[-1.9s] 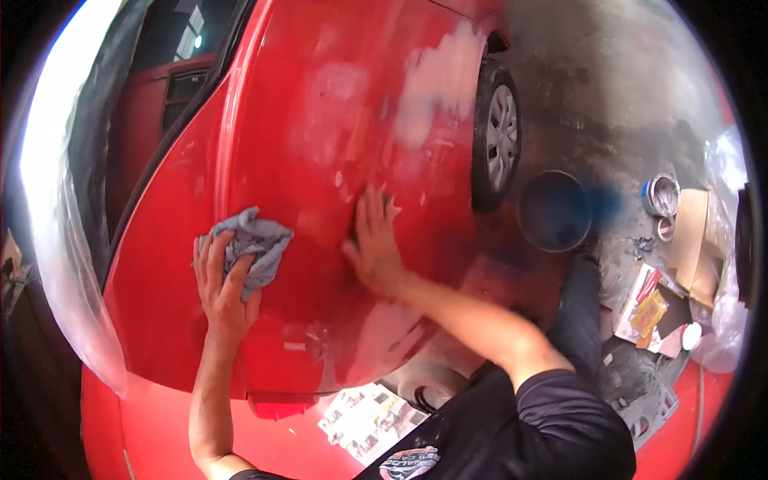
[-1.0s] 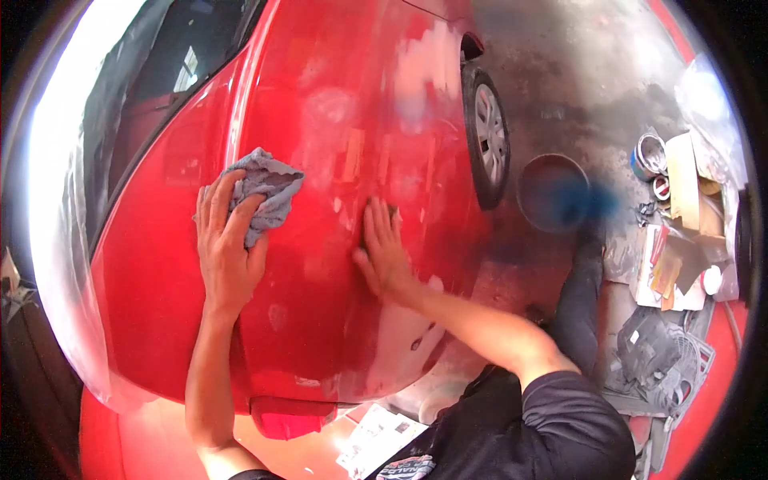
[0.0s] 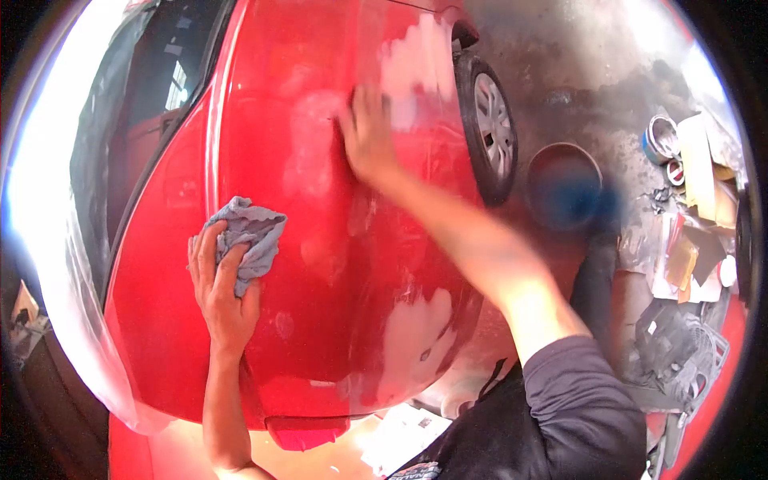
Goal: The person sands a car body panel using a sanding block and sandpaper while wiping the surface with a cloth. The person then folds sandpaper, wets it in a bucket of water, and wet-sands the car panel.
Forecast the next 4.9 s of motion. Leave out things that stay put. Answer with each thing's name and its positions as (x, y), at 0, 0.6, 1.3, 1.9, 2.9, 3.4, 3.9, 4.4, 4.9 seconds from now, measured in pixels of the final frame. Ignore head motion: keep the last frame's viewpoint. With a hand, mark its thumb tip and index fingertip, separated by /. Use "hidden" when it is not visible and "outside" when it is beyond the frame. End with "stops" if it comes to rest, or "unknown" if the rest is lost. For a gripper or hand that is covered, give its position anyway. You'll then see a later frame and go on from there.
blue-grey cloth: (247, 239) (248, 240) (247, 239) (248, 239) (249, 237) (357, 201) outside (377, 276) (384, 370)
sanding block with dark sandpaper: (371, 106) (367, 77) (370, 138) (370, 91) (397, 116) (473, 158) (567, 198) (505, 321) (498, 369)
left hand: (249, 275)/(245, 247) (247, 276)/(245, 247) (244, 274)/(244, 244) (248, 275)/(245, 247) (244, 276)/(241, 242) (366, 226)/(370, 204) (388, 3)/outside (389, 305)/(383, 285) (400, 385)/(391, 375)
right hand: (336, 121)/(358, 90) (336, 92)/(357, 63) (341, 163)/(361, 126) (342, 114)/(361, 78) (377, 135)/(390, 101) (468, 167)/(465, 143) (569, 197)/(562, 188) (505, 323)/(506, 312) (490, 371)/(498, 359)

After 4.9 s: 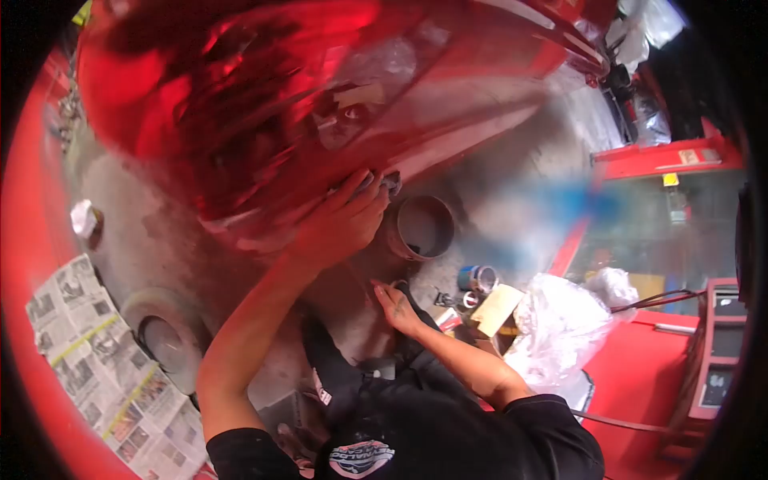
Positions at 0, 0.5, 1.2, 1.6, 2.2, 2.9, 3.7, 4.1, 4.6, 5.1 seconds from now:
blue-grey cloth: (379, 185) (344, 256) (340, 298) (391, 272) (349, 278) (392, 255) outside outside outside outside
sanding block with dark sandpaper: (376, 292) (372, 284) (353, 276) (427, 253) (420, 246) (448, 227) (438, 168) (438, 171) (452, 153) (493, 133)
left hand: (367, 220)/(377, 197) (346, 277)/(353, 260) (343, 271)/(348, 272) (396, 248)/(397, 251) (347, 271)/(344, 274) (391, 267)/(383, 261) (533, 2)/(554, 9) outside/(548, 4) outside (535, 3)/(552, 8)
right hand: (378, 286)/(371, 283) (368, 284)/(367, 275) (356, 296)/(345, 275) (439, 269)/(429, 252) (428, 234)/(432, 223) (457, 227)/(450, 218) (420, 156)/(449, 153) (413, 166)/(443, 160) (434, 144)/(458, 139) (487, 114)/(502, 123)

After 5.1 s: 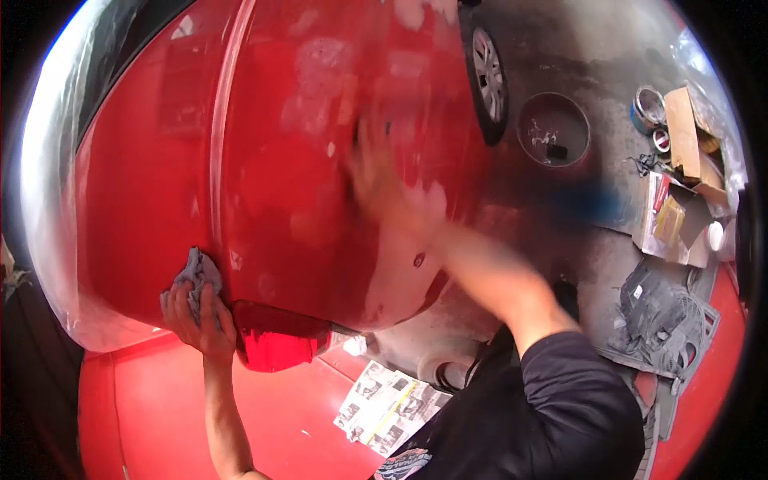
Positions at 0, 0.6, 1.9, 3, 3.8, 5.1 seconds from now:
blue-grey cloth: (196, 280) (195, 281) (205, 298) (207, 315) (189, 309) (206, 287)
sanding block with dark sandpaper: (371, 134) (375, 66) (356, 197) (367, 262) (395, 186) (445, 197)
left hand: (211, 298)/(205, 283) (211, 297)/(204, 283) (216, 308)/(210, 299) (216, 321)/(210, 315) (209, 320)/(199, 311) (217, 302)/(210, 286)
right hand: (341, 154)/(365, 114) (345, 87)/(371, 55) (336, 234)/(340, 203) (350, 287)/(357, 259) (384, 219)/(383, 187) (432, 199)/(448, 180)

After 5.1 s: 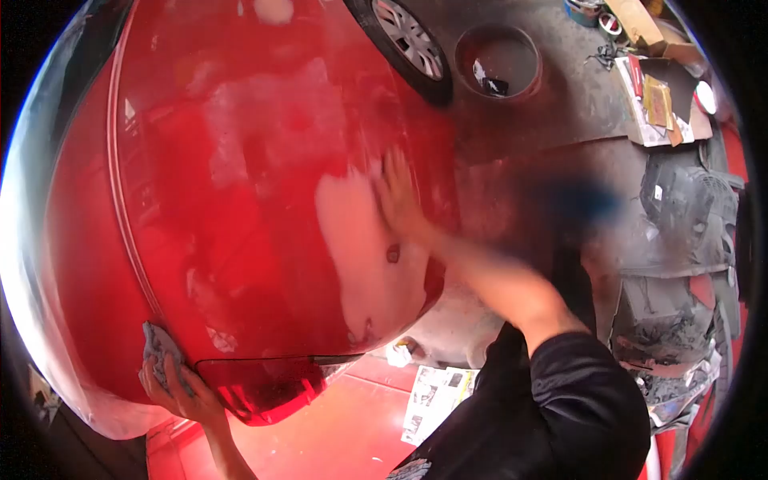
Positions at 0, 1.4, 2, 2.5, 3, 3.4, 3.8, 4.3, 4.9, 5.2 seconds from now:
blue-grey cloth: (162, 354) (163, 355) (171, 366) (176, 389) (179, 388) (169, 411) (164, 409) (172, 394) (184, 374) (184, 372)
sanding block with dark sandpaper: (392, 172) (376, 148) (359, 298) (355, 357) (358, 344) (362, 364) (365, 368) (368, 362) (389, 359) (390, 359)
left hand: (178, 366)/(164, 352) (177, 366)/(165, 353) (180, 371)/(170, 364) (188, 389)/(173, 383) (188, 389)/(175, 385) (188, 411)/(172, 413) (190, 410)/(180, 413) (186, 391)/(171, 386) (190, 382)/(169, 372) (190, 380)/(166, 371)
right hand: (376, 179)/(389, 152) (363, 177)/(369, 143) (352, 320)/(345, 294) (359, 369)/(349, 359) (361, 360)/(346, 350) (360, 377)/(350, 365) (359, 376)/(357, 367) (359, 364)/(365, 358) (368, 359)/(381, 361) (370, 361)/(383, 357)

